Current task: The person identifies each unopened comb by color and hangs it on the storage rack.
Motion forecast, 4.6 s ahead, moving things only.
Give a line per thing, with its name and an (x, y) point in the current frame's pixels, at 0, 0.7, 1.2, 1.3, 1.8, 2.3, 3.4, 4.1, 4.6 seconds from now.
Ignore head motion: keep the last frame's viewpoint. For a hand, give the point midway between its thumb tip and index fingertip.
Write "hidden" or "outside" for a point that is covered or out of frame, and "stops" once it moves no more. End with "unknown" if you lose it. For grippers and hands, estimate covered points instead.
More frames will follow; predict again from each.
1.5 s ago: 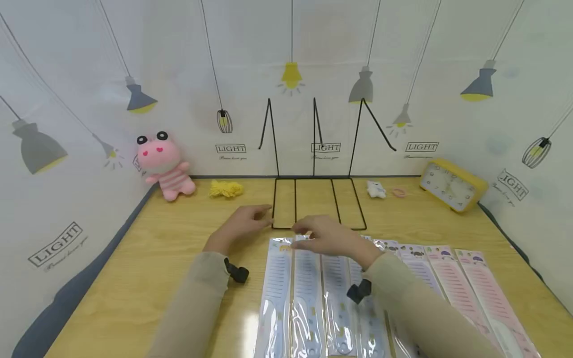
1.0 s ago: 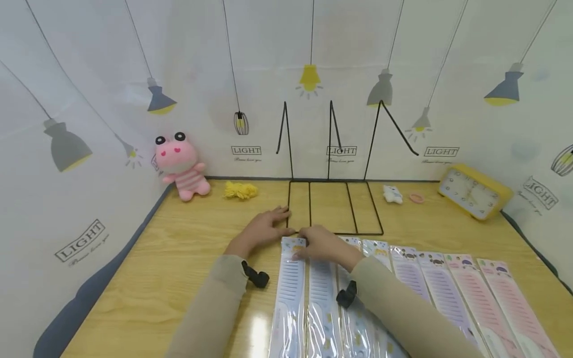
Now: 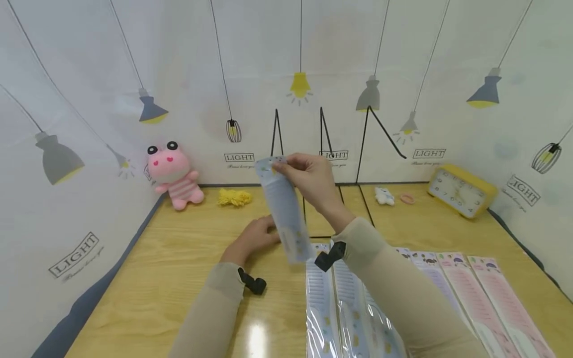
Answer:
blue comb in clear packaging: (286, 211) (283, 202) (284, 172) (285, 169) (278, 160) stops
right hand: (277, 167) (277, 157) (280, 136) (280, 134) (282, 132) (288, 136) (318, 251) (320, 248) (320, 243)

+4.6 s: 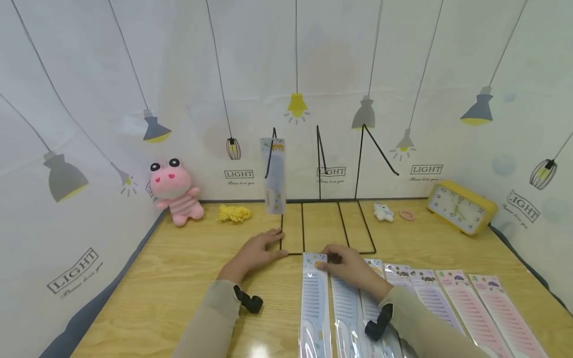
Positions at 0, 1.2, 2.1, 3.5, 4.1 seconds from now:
blue comb in clear packaging: (315, 311) (318, 300) (304, 282) (285, 222) (285, 218)
right hand: (317, 258) (323, 245) (310, 224) (275, 180) (275, 176)

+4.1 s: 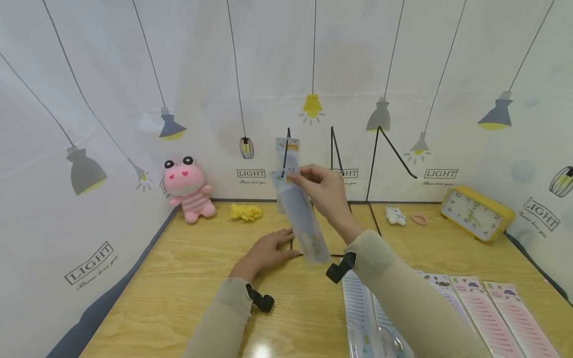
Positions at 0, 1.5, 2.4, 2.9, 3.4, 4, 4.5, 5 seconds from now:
blue comb in clear packaging: (301, 218) (288, 182) stops
right hand: (290, 176) (292, 154) (304, 165) (314, 175) (329, 191) (353, 245) (354, 260) (355, 262)

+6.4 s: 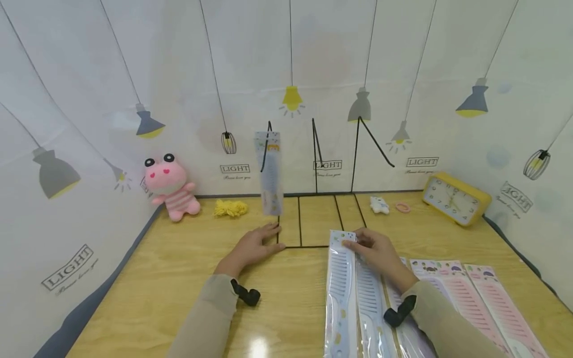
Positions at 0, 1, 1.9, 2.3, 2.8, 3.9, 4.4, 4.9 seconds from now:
blue comb in clear packaging: (341, 296) (338, 276) (302, 230) (282, 217) (281, 213) (271, 184) stops
right hand: (345, 238) (345, 218) (300, 189) (275, 178) (273, 174) (276, 153) (290, 178) (349, 236)

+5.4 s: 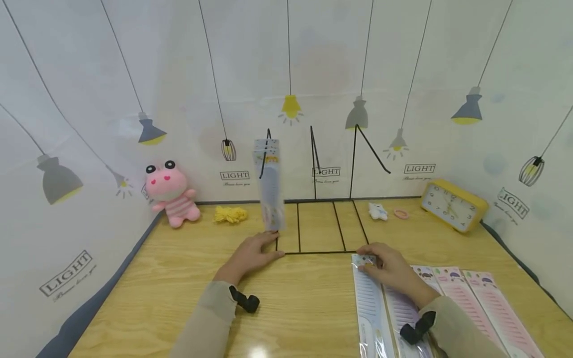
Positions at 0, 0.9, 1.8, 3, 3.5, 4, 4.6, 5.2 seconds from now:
blue comb in clear packaging: (371, 310) (367, 311) (360, 315) (357, 293) (321, 267) (286, 236) (269, 224) (267, 215)
right hand: (357, 255) (365, 255) (363, 253) (357, 231) (320, 201) (282, 188) (267, 179) (268, 175)

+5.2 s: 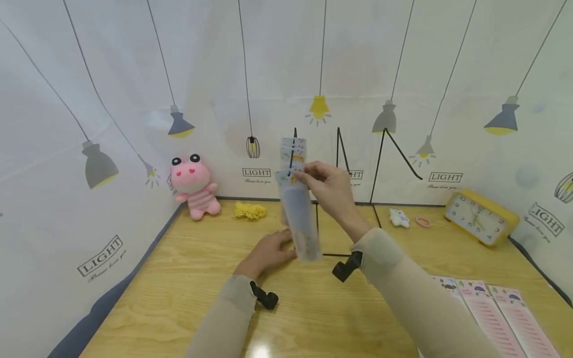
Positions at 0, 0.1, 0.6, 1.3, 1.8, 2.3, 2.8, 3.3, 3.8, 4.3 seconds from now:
blue comb in clear packaging: (299, 215) (299, 216) (298, 197) (298, 199) (298, 194) (297, 185) stops
right hand: (296, 175) (297, 173) (299, 161) (301, 172) (301, 177) (301, 168) (301, 170) (309, 180) (355, 216) (403, 247)

